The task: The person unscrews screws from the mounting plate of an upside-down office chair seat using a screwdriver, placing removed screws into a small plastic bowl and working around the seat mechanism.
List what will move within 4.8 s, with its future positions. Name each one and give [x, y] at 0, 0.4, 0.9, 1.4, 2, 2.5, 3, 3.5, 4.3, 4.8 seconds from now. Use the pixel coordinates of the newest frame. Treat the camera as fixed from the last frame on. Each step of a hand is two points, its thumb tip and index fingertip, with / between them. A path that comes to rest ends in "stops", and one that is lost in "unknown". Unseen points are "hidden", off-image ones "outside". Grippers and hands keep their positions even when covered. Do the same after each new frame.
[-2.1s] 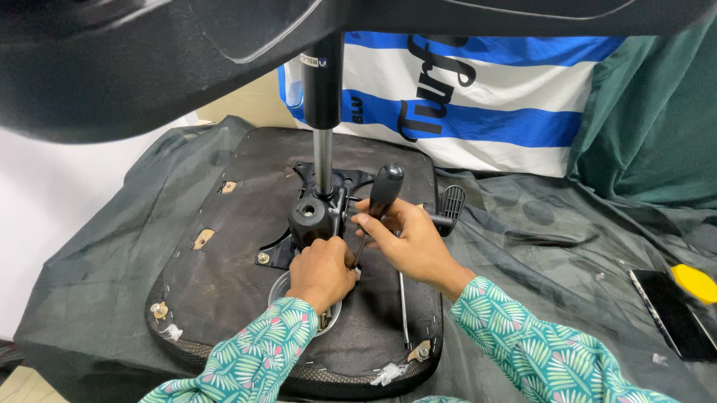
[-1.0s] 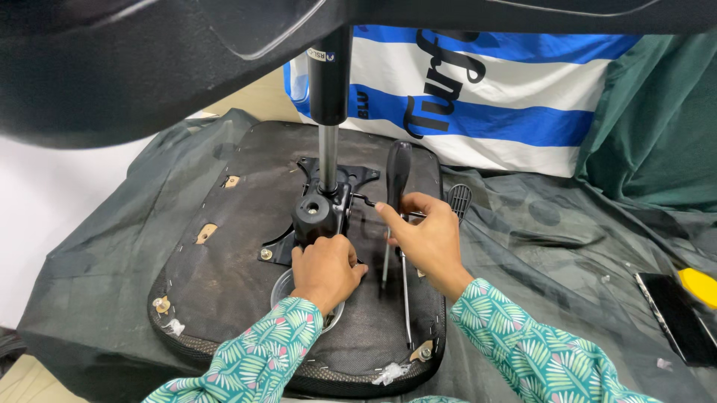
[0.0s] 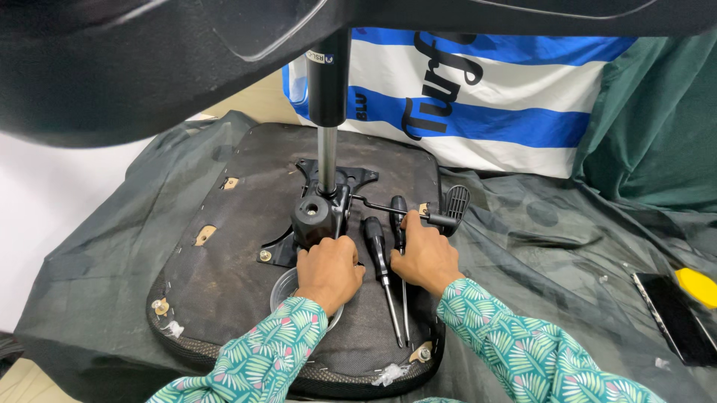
long black-handled screwdriver: [400, 249] [400, 257] [428, 271] [408, 180] [401, 194] [380, 198] [363, 201] [357, 204] [368, 193] [359, 191]
right hand: [396, 254]/[408, 226] [385, 253]/[412, 224] [417, 262]/[415, 267] [398, 174]/[410, 168] [393, 202]/[395, 174] [371, 211]/[368, 178] [347, 219]/[351, 195] [337, 221]/[342, 205] [341, 174]/[344, 215] [305, 206]/[346, 226]

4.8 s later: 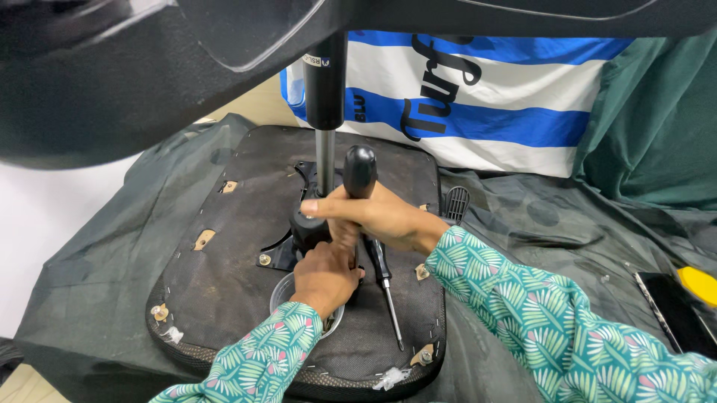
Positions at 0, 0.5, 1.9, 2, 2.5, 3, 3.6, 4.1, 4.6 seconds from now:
long black-handled screwdriver: [358, 193] [372, 188] [377, 247] [376, 243] [389, 228] [405, 183] [391, 192] [367, 204] [363, 203]
left hand: [363, 274]/[347, 269] [365, 275]/[346, 265] [360, 265]/[352, 257] [359, 259]/[356, 256] [363, 273]/[355, 260] [350, 276]/[355, 270] [363, 275]/[354, 270] [363, 277]/[351, 270] [361, 275]/[347, 269]
right hand: [306, 208]/[346, 228] [345, 169]/[346, 205] [370, 260]/[380, 261] [371, 261]/[380, 261] [380, 224]/[380, 234] [392, 183]/[394, 181] [376, 199]/[378, 192] [354, 226]/[355, 211] [327, 224]/[345, 218]

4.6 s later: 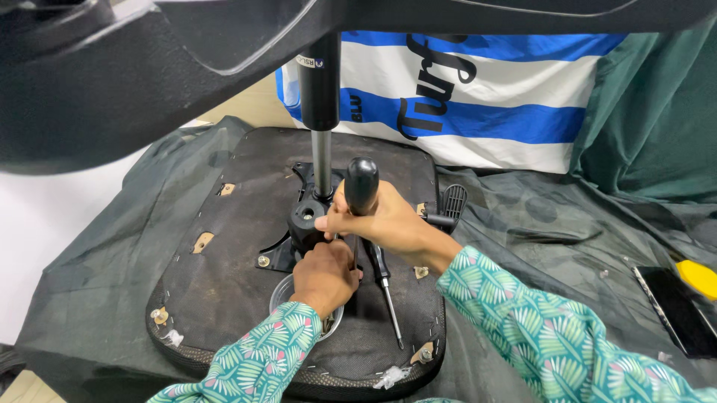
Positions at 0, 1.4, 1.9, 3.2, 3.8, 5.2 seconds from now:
long black-handled screwdriver: [360, 201] [351, 194] [374, 189] [376, 195] [383, 196] [357, 199]
right hand: [323, 224]/[342, 217] [304, 210]/[345, 225] [330, 181]/[354, 210] [329, 182]/[365, 215] [339, 182]/[372, 217] [321, 186]/[338, 222]

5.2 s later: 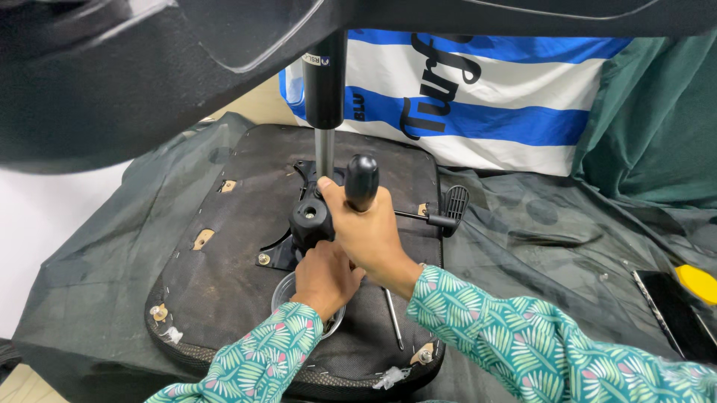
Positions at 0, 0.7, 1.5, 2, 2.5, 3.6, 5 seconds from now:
long black-handled screwdriver: [360, 197] [357, 188] [355, 194] [363, 196] [349, 191] [375, 195] [369, 191]
left hand: [363, 269]/[347, 265] [364, 271]/[346, 258] [362, 268]/[350, 246] [363, 271]/[343, 261] stops
right hand: [324, 184]/[340, 220] [315, 203]/[343, 216] [313, 229]/[326, 221] [324, 196]/[341, 222] [352, 210]/[339, 191] [360, 216]/[350, 205] [354, 209]/[353, 195]

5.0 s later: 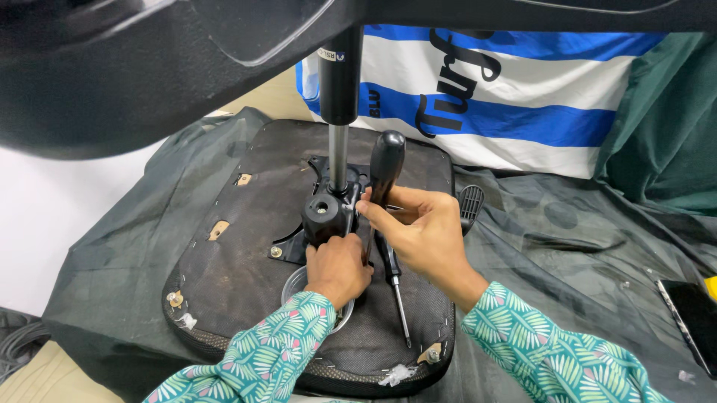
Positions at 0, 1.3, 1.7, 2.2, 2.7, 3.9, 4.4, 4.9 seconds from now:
long black-handled screwdriver: [380, 190] [388, 263] [394, 261] [398, 263] [391, 264] [378, 274] [376, 275] [372, 275]
small clear plastic bowl: [317, 300] [329, 293] [333, 299] [342, 297] [337, 294] [325, 288] stops
left hand: [369, 272]/[357, 261] [323, 263]/[314, 268] [317, 281]/[305, 270] [349, 323]/[353, 302] [329, 309]/[343, 291] [319, 317]/[335, 295] [322, 336]/[327, 305] [320, 329]/[321, 318]
right hand: [365, 208]/[364, 194] [354, 284]/[374, 262] [359, 282]/[381, 261] [364, 277]/[387, 266] [359, 276]/[382, 270] [351, 286]/[365, 275] [346, 287]/[361, 280] [347, 284]/[359, 281]

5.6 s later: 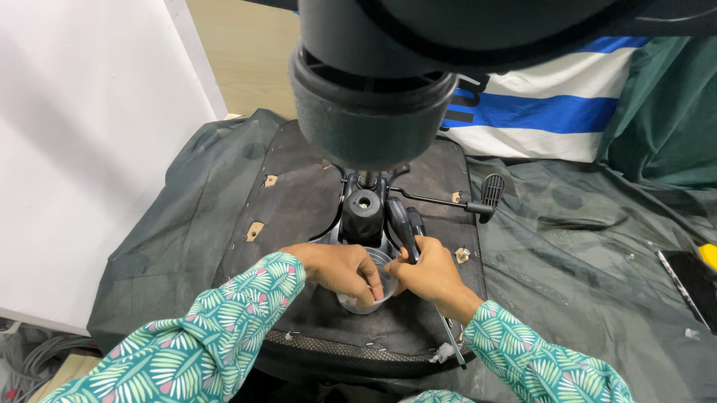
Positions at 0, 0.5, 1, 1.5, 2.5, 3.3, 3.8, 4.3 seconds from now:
long black-handled screwdriver: [413, 255] [414, 256] [415, 251] [419, 249] [416, 247] [416, 246] [423, 246] [433, 250]
small clear plastic bowl: [365, 281] [364, 277] [366, 277] [366, 277] [369, 275] [369, 279] [376, 278] [385, 280]
handful of metal screws: [372, 292] [372, 292] [372, 292] [372, 292] [371, 284] [364, 292] [362, 275] [350, 266]
left hand: [366, 306]/[375, 301] [362, 299]/[356, 296] [368, 255]/[371, 267] [378, 263]/[356, 266] [375, 290]/[374, 280] [372, 305]/[379, 293] [373, 258]/[362, 271] [367, 241]/[382, 254]
right hand: [390, 266]/[400, 265] [392, 267]/[403, 264] [394, 266]/[407, 259] [396, 264]/[410, 253] [392, 266]/[409, 253] [391, 266]/[410, 254] [399, 263]/[416, 251] [407, 267]/[426, 254]

